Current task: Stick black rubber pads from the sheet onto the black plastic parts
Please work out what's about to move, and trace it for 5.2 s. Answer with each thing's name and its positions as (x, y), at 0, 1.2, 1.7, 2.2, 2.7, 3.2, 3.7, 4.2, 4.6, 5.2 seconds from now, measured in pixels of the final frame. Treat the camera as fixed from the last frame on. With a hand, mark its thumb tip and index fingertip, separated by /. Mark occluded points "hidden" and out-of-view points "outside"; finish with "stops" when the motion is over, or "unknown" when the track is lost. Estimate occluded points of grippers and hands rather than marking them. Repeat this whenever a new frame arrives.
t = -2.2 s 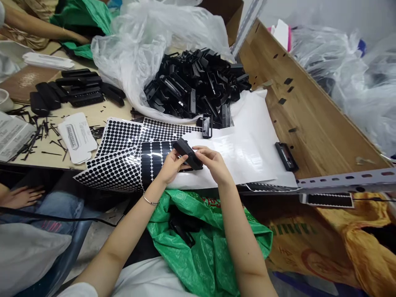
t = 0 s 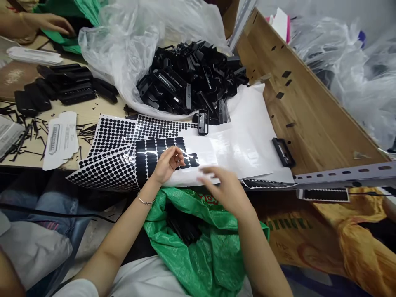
black plastic part: (203, 122) (186, 157) (186, 156) (186, 157) (186, 158) (184, 158) (181, 158) (181, 159) stops
left hand: (176, 146)/(179, 153) (184, 152)/(183, 146) (186, 154)/(183, 149) (186, 156)/(183, 152) (186, 157)/(183, 153) (179, 153)/(179, 147) (177, 151)/(178, 146) (180, 152)/(180, 147) stops
right hand: (195, 175)/(195, 165) (184, 128)/(184, 129) (191, 156)/(192, 160) (191, 155)/(192, 160) (189, 157)/(192, 160) (196, 151)/(193, 142) (190, 154)/(190, 156) (191, 157)/(188, 158) (191, 158)/(188, 160) (196, 150)/(197, 153)

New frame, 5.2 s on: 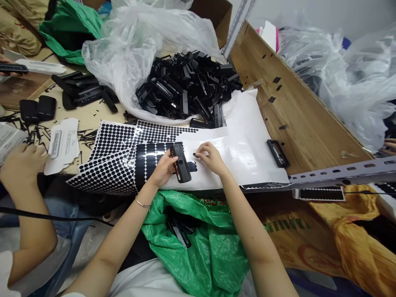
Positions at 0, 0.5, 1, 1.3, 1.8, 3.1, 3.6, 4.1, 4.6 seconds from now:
black plastic part: (181, 163) (188, 167) (188, 168) (188, 168) (187, 168) (187, 172) hidden hidden hidden
black plastic part: (202, 124) (202, 124) (202, 124) (202, 124) (202, 124) (202, 124) (202, 124) (199, 121) (189, 141)
black rubber pad: (196, 155) (187, 153) (187, 153) (186, 153) (187, 154) hidden hidden hidden hidden
left hand: (180, 155)/(180, 150) (189, 165)/(188, 157) (189, 166)/(187, 159) (190, 166)/(188, 159) (190, 166)/(188, 160) (189, 169)/(188, 161) (185, 155)/(186, 156) (185, 154)/(186, 155) (180, 151)/(179, 143)
right hand: (194, 153)/(195, 155) (193, 157)/(193, 159) (191, 157)/(191, 160) (189, 156)/(190, 159) (189, 156)/(190, 159) (184, 159)/(183, 150) (192, 245)/(182, 215) (196, 126)/(196, 116) (192, 137)/(190, 134)

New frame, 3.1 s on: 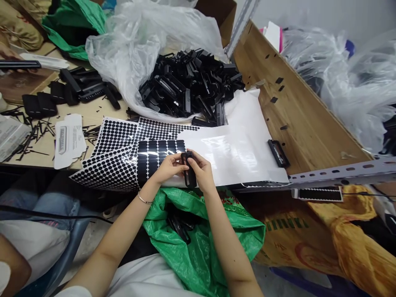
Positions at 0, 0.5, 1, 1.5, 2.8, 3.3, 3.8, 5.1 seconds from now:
black plastic part: (204, 122) (204, 122) (200, 120) (192, 139) (183, 151) (184, 152) (183, 153) (181, 157)
left hand: (190, 166)/(190, 159) (187, 152)/(188, 154) (187, 152)/(187, 153) (182, 148)/(181, 141) (185, 153)/(180, 146) (187, 155)/(181, 148) (188, 157)/(181, 149) (182, 158)/(181, 146)
right hand: (186, 157)/(185, 148) (193, 240)/(183, 211) (198, 124)/(198, 115) (194, 135)/(193, 132) (190, 127)/(191, 129) (187, 150)/(189, 153) (187, 151)/(189, 155) (193, 160)/(191, 161)

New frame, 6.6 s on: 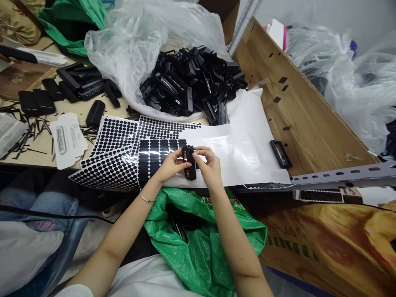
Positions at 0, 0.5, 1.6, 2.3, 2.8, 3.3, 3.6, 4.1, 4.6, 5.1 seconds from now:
black plastic part: (189, 163) (189, 163) (190, 167) (189, 167) (204, 224) hidden hidden hidden hidden hidden
black plastic part: hidden hidden hidden hidden hidden hidden (211, 111) (209, 127) (181, 151) (189, 154)
black rubber pad: hidden hidden hidden hidden hidden hidden hidden hidden (196, 165) (209, 153)
left hand: (193, 163)/(191, 154) (193, 164)/(189, 155) (195, 168)/(193, 159) (194, 167)/(192, 160) (182, 147)/(187, 153) (186, 148)/(188, 153) (187, 148)/(189, 152) (182, 148)/(181, 136) (183, 147)/(180, 143) (190, 152)/(188, 148)
right hand: (193, 152)/(193, 156) (192, 153)/(193, 157) (193, 150)/(188, 151) (191, 161)/(188, 147) (200, 224)/(197, 207) (207, 128)/(208, 120) (211, 119)/(210, 110) (207, 133)/(216, 132) (196, 164)/(192, 163) (211, 151)/(210, 154)

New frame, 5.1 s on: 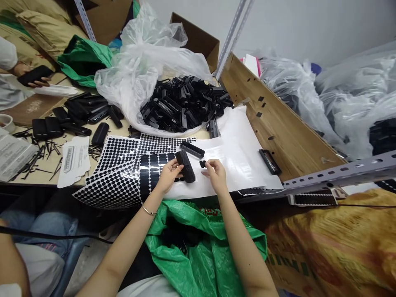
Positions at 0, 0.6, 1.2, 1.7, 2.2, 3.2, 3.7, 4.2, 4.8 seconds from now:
black rubber pad: (203, 163) (195, 172) stops
right hand: (204, 162)/(205, 165) (195, 174)/(198, 174) stops

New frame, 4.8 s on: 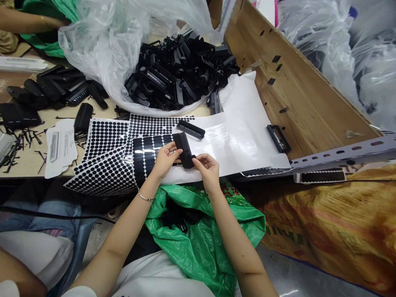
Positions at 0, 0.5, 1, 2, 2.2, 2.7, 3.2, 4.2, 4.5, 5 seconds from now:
right hand: (192, 158)/(196, 159) (192, 158)/(196, 159) (191, 158)/(196, 159) (199, 153)/(209, 143) (200, 128)/(208, 123) (191, 120)/(192, 121) (194, 116)/(196, 119) (190, 149)/(190, 153) (189, 150)/(196, 155) (194, 153)/(195, 144)

